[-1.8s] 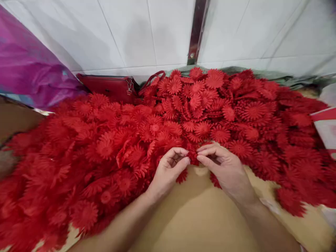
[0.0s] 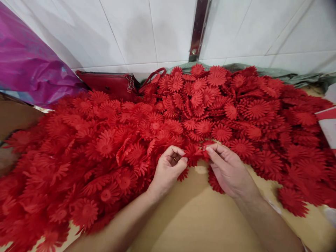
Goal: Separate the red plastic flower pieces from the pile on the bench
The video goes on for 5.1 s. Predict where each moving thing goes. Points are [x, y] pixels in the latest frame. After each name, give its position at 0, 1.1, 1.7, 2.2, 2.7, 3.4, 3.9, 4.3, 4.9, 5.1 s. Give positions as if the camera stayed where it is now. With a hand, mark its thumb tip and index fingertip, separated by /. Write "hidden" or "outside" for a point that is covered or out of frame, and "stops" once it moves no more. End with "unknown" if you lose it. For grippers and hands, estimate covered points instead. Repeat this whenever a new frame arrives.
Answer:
red plastic flower piece: [195, 154] [239, 144] [213, 155] [227, 153] hidden hidden hidden hidden hidden hidden
stack of red plastic flower pieces: [215, 180] [215, 180] [215, 180] [215, 180] [221, 174] [210, 164] [174, 156] [173, 158] [181, 155] [178, 160]
left hand: [191, 158]/[183, 157] [196, 173]/[202, 180] [211, 196]/[216, 204] [185, 162]/[191, 165] [178, 160]/[184, 161] [176, 159]/[177, 156] [176, 163]/[170, 149] [174, 162]/[169, 148] [173, 160]/[176, 153] [173, 159]/[174, 161]
right hand: [205, 149]/[204, 154] [237, 144]/[236, 130] [203, 156]/[200, 148] [214, 146]/[205, 140] [218, 172]/[215, 164] [199, 151]/[191, 146] [181, 160]/[179, 160] [183, 159]/[183, 162] [187, 152]/[185, 149] [189, 154]/[181, 151]

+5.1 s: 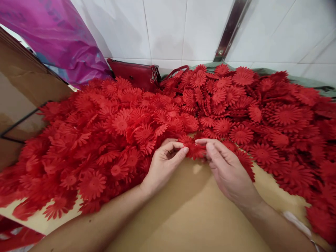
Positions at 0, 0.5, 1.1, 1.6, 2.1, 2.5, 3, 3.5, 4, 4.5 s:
stack of red plastic flower pieces: [195, 149] [194, 148] [197, 151] [194, 147] [195, 147] [182, 136] [201, 158] [193, 148] stops
red plastic flower piece: hidden hidden hidden [218, 136] [207, 147] hidden hidden hidden hidden hidden
left hand: [189, 149]/[189, 151] [192, 153]/[191, 154] [202, 166]/[194, 151] [190, 152]/[189, 154] [186, 151]/[192, 144] [181, 160]/[188, 143] [205, 172]/[209, 172] [195, 155]/[188, 140] [193, 154]/[188, 142] [194, 158]/[188, 143]
right hand: [208, 146]/[197, 143] [195, 153]/[197, 146] [200, 150]/[201, 148] [222, 139]/[222, 138] [231, 143]/[211, 142] [222, 141]/[215, 134] [223, 137]/[211, 137] [196, 154]/[198, 146] [196, 154]/[198, 146] [199, 152]/[197, 155]

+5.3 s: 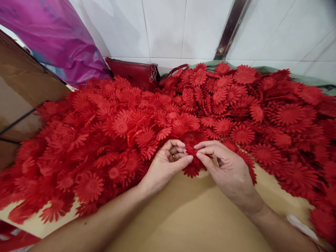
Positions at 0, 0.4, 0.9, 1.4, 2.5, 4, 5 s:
stack of red plastic flower pieces: [191, 150] [192, 151] [194, 150] [192, 152] [187, 142] [192, 148] [193, 150]
red plastic flower piece: hidden hidden [205, 150] hidden [217, 136] hidden hidden
left hand: [195, 158]/[184, 149] [194, 158]/[184, 147] [190, 153]/[180, 146] [197, 156]/[185, 155] [183, 149]/[187, 146] [192, 157]/[184, 146] [194, 160]/[187, 148]
right hand: [199, 153]/[196, 157] [202, 151]/[198, 155] [209, 144]/[207, 149] [198, 153]/[198, 161] [232, 130]/[223, 135] [200, 154]/[198, 158] [197, 155]/[198, 160]

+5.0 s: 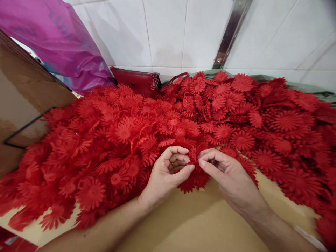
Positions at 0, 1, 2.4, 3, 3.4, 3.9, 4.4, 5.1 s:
stack of red plastic flower pieces: [194, 156] [193, 154] [192, 158] [185, 150] [187, 151] [194, 154] [194, 153] [189, 151]
red plastic flower piece: hidden hidden hidden hidden hidden hidden [203, 154] [214, 147]
left hand: [195, 166]/[188, 154] [192, 160]/[183, 152] [196, 165]/[190, 167] [181, 152]/[177, 153] [181, 156]/[181, 157] [196, 168]/[195, 163] [190, 162]/[193, 158] [184, 161]/[191, 157]
right hand: [198, 161]/[199, 166] [203, 153]/[202, 158] [198, 161]/[197, 161] [217, 144]/[213, 143] [205, 155]/[200, 148] [203, 160]/[200, 160] [215, 146]/[209, 144] [213, 146]/[214, 143]

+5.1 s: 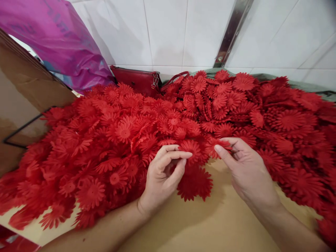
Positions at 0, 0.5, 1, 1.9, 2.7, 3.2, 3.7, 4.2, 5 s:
stack of red plastic flower pieces: [190, 151] [192, 155] [192, 158] stops
red plastic flower piece: [215, 147] [230, 155] hidden hidden hidden hidden hidden hidden hidden
left hand: [184, 161]/[192, 157] [188, 163]/[187, 154] [195, 166]/[187, 152] [189, 159]/[188, 161] [197, 165]/[190, 162] [197, 165]/[192, 162] [199, 167]/[194, 163] [195, 163]/[190, 161] [191, 158]/[183, 162]
right hand: [214, 146]/[215, 143] [217, 152]/[214, 146] [199, 163]/[198, 166] [202, 162]/[204, 167] [198, 162]/[198, 168] [197, 164]/[198, 168] [197, 164]/[198, 166] [198, 161]/[199, 158] [205, 155]/[208, 158]

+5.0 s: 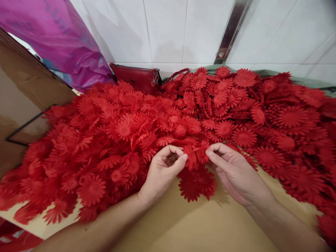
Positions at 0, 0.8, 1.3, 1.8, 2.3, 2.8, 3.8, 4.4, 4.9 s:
stack of red plastic flower pieces: [193, 154] [191, 149] [190, 156] [190, 155] [192, 153] [205, 165] [194, 158] [186, 149] [184, 147]
red plastic flower piece: hidden hidden hidden [219, 135] [210, 148] hidden hidden hidden hidden
left hand: [191, 154]/[183, 158] [193, 160]/[194, 158] [197, 162]/[188, 167] [192, 158]/[190, 165] [192, 161]/[196, 156] [196, 180]/[210, 173] [193, 160]/[188, 148] [179, 152]/[183, 151] [185, 154]/[184, 147]
right hand: [205, 151]/[208, 155] [206, 152]/[200, 150] [192, 166]/[193, 148] [221, 141]/[218, 138] [218, 144]/[217, 144] [231, 140]/[223, 133] [202, 158]/[201, 163] [222, 139]/[215, 139] [207, 150]/[212, 143]

